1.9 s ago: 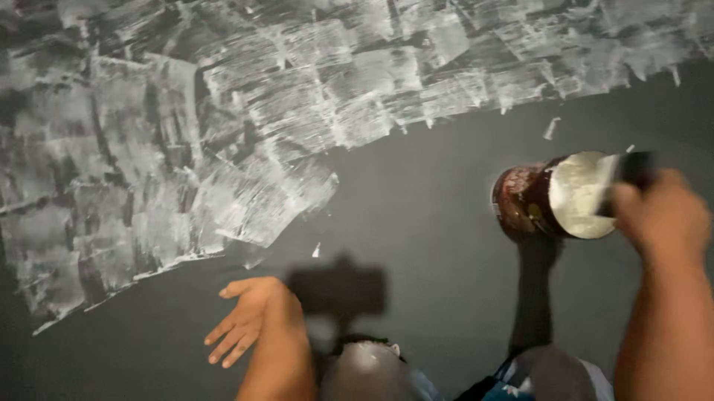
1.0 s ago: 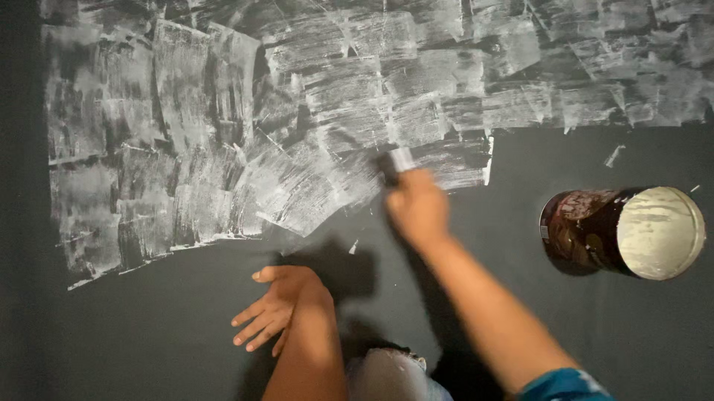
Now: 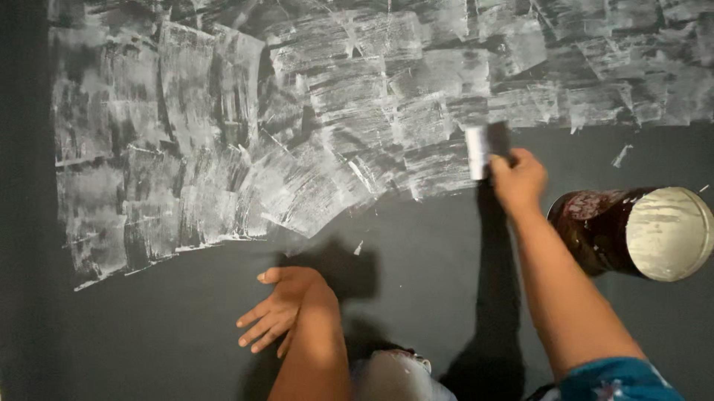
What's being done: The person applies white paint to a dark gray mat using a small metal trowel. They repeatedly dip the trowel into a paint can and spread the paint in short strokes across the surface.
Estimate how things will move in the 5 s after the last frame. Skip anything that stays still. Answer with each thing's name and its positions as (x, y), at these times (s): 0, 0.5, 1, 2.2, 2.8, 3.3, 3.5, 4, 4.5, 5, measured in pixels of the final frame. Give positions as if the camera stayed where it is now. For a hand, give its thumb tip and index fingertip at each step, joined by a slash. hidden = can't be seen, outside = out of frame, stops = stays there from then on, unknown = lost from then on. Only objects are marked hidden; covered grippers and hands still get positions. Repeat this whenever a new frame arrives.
small black scraper with white-coated edge: (488, 149) (485, 171) (627, 220) (395, 209) (471, 201) (334, 232) (398, 176) (382, 195) (501, 219) (512, 205)
left hand: (255, 279)/(235, 327) (252, 284)/(227, 337) (259, 287)/(239, 333) (258, 283)/(234, 332) (255, 282)/(232, 331) (259, 280)/(235, 329) (257, 279)/(233, 328) (255, 283)/(231, 332) (257, 280)/(235, 331) (270, 273)/(248, 323)
right hand: (508, 153)/(518, 150) (490, 190)/(501, 177) (628, 236)/(641, 225) (400, 242)/(402, 222) (477, 227)/(481, 213) (356, 245)/(357, 241) (405, 198)/(412, 188) (396, 212)/(404, 200) (507, 232)/(516, 234) (524, 213)/(526, 223)

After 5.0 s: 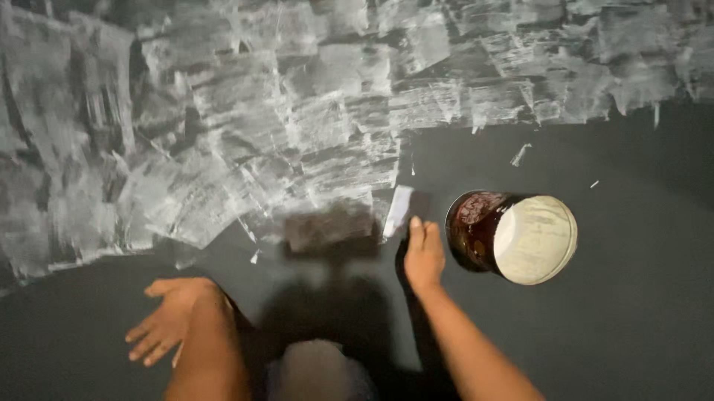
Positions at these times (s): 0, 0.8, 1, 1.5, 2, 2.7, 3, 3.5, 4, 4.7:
small black scraper with white-coated edge: (406, 212) (404, 143) (398, 143) (386, 145) (547, 85) (658, 298) (651, 301) (646, 297) (668, 305) (677, 302)
brown can of white paint: (512, 236) (512, 236) (512, 236) (512, 236) (512, 236) (512, 236) (498, 236) (532, 244) (632, 237) (634, 222)
left hand: (145, 293)/(120, 345) (135, 267)/(106, 319) (129, 262)/(98, 315) (107, 259)/(78, 319) (302, 315)/(237, 319) (533, 344)/(470, 303) (563, 303)/(519, 288) (577, 306)/(574, 278) (667, 280)/(657, 243) (620, 257)/(568, 227)
right hand: (415, 221)/(420, 229) (403, 154)/(417, 163) (398, 151)/(407, 155) (385, 155)/(401, 154) (540, 103)/(543, 109) (657, 314)/(636, 290) (641, 320)/(635, 295) (633, 316)/(631, 293) (632, 306)/(661, 295) (683, 311)/(665, 300)

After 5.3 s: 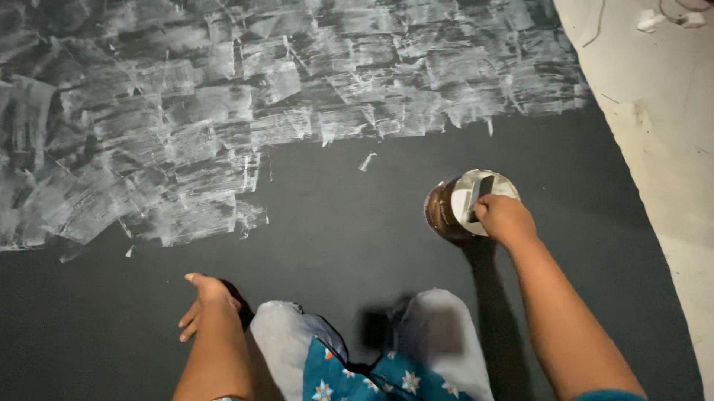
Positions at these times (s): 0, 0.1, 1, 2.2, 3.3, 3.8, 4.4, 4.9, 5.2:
small black scraper with white-coated edge: (480, 196) (466, 193) (304, 169) (321, 160) (341, 188) (305, 174) (366, 174) (383, 174) (286, 160)
left hand: (189, 274)/(180, 332) (181, 272)/(178, 330) (174, 268)/(171, 319) (167, 270)/(162, 320) (166, 273)/(158, 322) (174, 271)/(172, 320) (176, 271)/(173, 320) (172, 271)/(168, 321) (171, 270)/(166, 321)
right hand: (477, 208)/(479, 206) (465, 206)/(467, 203) (311, 174)/(325, 165) (323, 170)/(334, 161) (348, 192)/(362, 181) (304, 177)/(313, 172) (364, 178)/(374, 172) (387, 177)/(397, 174) (295, 173)/(298, 161)

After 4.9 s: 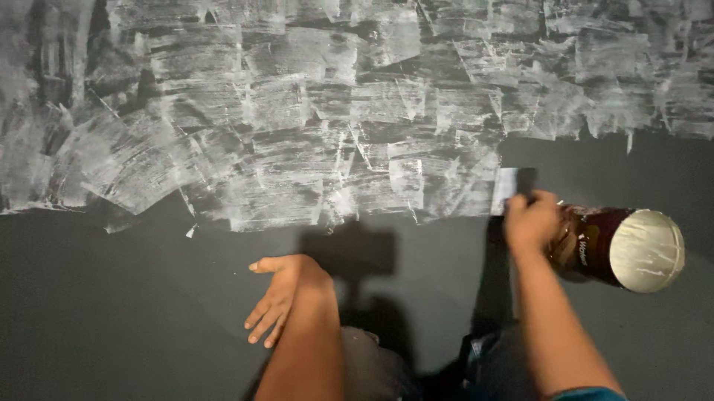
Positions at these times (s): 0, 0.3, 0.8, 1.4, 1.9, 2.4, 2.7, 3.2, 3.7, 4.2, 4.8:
small black scraper with white-coated edge: (513, 187) (412, 155) (498, 146) (539, 126) (546, 121) (542, 116) stops
left hand: (248, 268)/(242, 330) (247, 268)/(241, 329) (247, 268)/(240, 331) (251, 266)/(246, 325) (257, 263)/(252, 316) (250, 256)/(246, 308) (246, 256)/(236, 305) (258, 253)/(254, 307) (259, 255)/(254, 309) (258, 251)/(253, 306) (254, 258)/(250, 313)
right hand: (519, 193)/(533, 191) (420, 174)/(427, 160) (509, 151)/(519, 151) (545, 129)/(554, 136) (549, 125)/(563, 126) (548, 120)/(559, 121) (548, 121)/(561, 124) (550, 119)/(565, 120) stops

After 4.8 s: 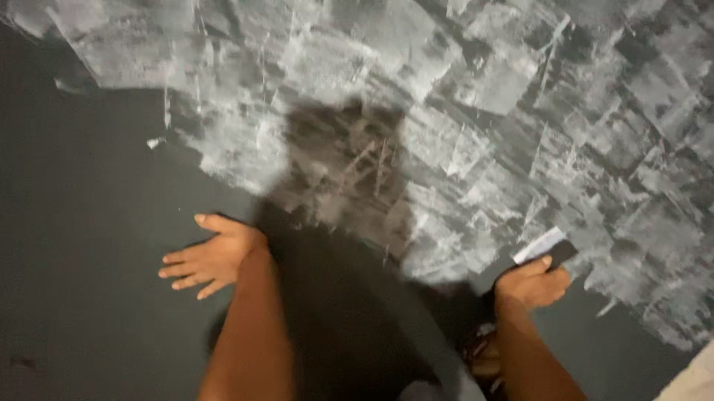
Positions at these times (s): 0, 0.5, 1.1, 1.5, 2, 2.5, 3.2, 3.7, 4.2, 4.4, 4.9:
small black scraper with white-coated edge: (546, 250) (572, 244) outside outside outside outside outside (607, 379) (671, 392) (679, 395) outside
left hand: (192, 213)/(158, 261) (215, 240)/(165, 262) outside outside outside outside outside outside outside stops
right hand: (548, 254)/(555, 266) (585, 251)/(585, 256) outside outside outside outside outside (601, 390)/(610, 385) (647, 397)/(657, 397) outside outside

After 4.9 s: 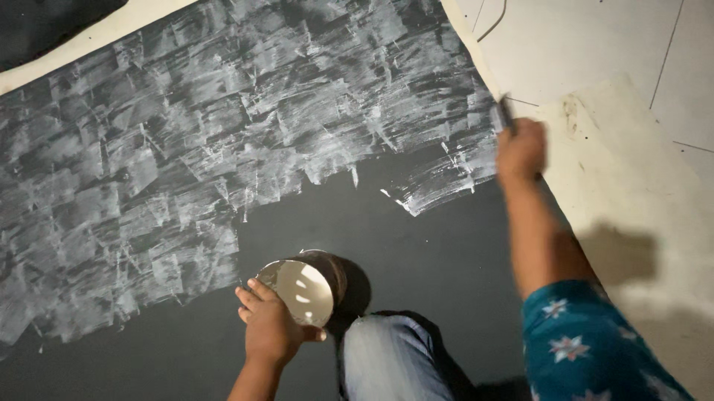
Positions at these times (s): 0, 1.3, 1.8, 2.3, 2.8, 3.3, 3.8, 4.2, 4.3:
small black scraper with white-coated edge: (504, 115) (277, 271) (496, 198) (520, 193) (535, 177) (550, 159) (566, 197) (287, 300) (280, 296)
brown can of white paint: (301, 291) (291, 293) (299, 294) (299, 294) (299, 293) (300, 294) (296, 298) (292, 302) (292, 302)
left hand: (326, 337)/(245, 283) (321, 340)/(240, 284) (321, 341)/(242, 286) (321, 339)/(242, 287) (322, 339)/(243, 286) (323, 339)/(244, 284) (322, 343)/(243, 289) (300, 348)/(229, 328) (296, 357)/(228, 338)
right hand: (501, 128)/(507, 129) (298, 284)/(301, 276) (498, 207)/(506, 201) (524, 200)/(539, 195) (545, 187)/(550, 185) (548, 165)/(555, 164) (566, 205)/(568, 207) (313, 302)/(313, 287) (304, 296)/(303, 290)

